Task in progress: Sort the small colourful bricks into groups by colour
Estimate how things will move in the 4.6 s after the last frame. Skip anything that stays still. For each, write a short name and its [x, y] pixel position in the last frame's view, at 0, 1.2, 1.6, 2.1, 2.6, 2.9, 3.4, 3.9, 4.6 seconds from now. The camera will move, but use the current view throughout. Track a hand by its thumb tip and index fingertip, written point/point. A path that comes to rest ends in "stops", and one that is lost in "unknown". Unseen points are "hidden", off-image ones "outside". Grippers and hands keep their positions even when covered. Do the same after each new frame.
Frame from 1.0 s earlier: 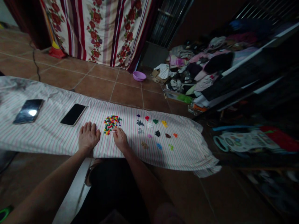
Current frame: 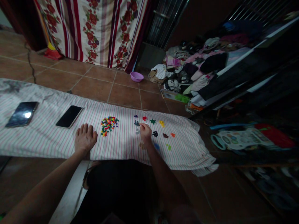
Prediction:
small white brick: hidden hidden hidden hidden [114, 128] [115, 129] [116, 131] [131, 128] [151, 131]
right hand: [142, 127]/[139, 125] [150, 128]/[148, 126] [138, 125]/[134, 124] [118, 130]/[114, 127] [114, 131]/[112, 130] [116, 132]/[113, 132] [116, 134]/[114, 133] [132, 130]/[130, 129] [153, 132]/[152, 131]

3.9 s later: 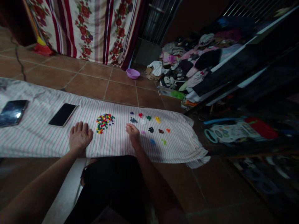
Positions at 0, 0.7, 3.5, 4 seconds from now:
small white brick: [127, 125] [147, 127] hidden hidden
right hand: [128, 127]/[126, 125] [148, 128]/[148, 127] [138, 124]/[137, 122] [102, 134]/[101, 132]

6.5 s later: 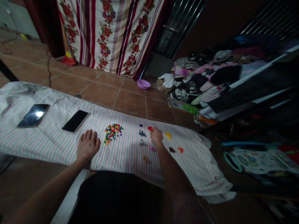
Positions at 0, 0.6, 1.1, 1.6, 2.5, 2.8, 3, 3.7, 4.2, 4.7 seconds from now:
small orange brick: hidden hidden hidden hidden [118, 130] [119, 131] [120, 130] [155, 138] [179, 150] [179, 151]
right hand: [151, 131]/[151, 130] [152, 131]/[151, 131] [144, 131]/[142, 130] [122, 133]/[119, 131] [119, 132]/[118, 131] [119, 131]/[118, 131] [120, 131]/[119, 130] [153, 138]/[151, 137] [182, 153]/[180, 150] [180, 154]/[178, 153]

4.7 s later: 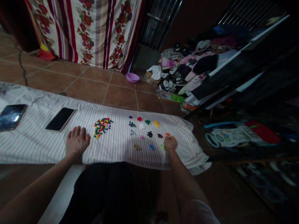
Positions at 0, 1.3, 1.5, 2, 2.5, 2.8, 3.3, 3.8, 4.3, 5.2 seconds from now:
right hand: [168, 138]/[166, 137] [161, 134]/[158, 132] [150, 132]/[148, 130] [109, 134]/[105, 132] [105, 135]/[102, 131] [104, 135]/[101, 130] [106, 127]/[105, 121] [105, 125]/[105, 120] [104, 123]/[103, 122] [104, 123]/[102, 123]

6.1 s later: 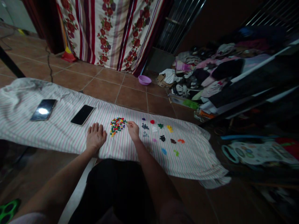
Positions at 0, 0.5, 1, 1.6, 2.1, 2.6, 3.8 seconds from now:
small lime green brick: [128, 123] [145, 131] [177, 153] [176, 152] [176, 152] [176, 152] hidden
right hand: [127, 123]/[125, 122] [145, 134]/[144, 131] [179, 154]/[178, 152] [176, 153]/[176, 150] [173, 150]/[174, 149] [174, 151]/[175, 149] [124, 128]/[121, 126]

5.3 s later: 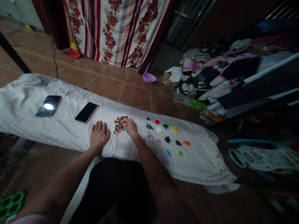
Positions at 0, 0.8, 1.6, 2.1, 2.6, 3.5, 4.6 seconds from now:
small lime green brick: hidden hidden [118, 124] [122, 123] [157, 135] [182, 154] hidden
right hand: [125, 124]/[122, 122] [127, 123]/[125, 122] [119, 126]/[116, 127] [124, 126]/[121, 124] [158, 137]/[155, 134] [185, 158]/[183, 153] [138, 132]/[134, 130]

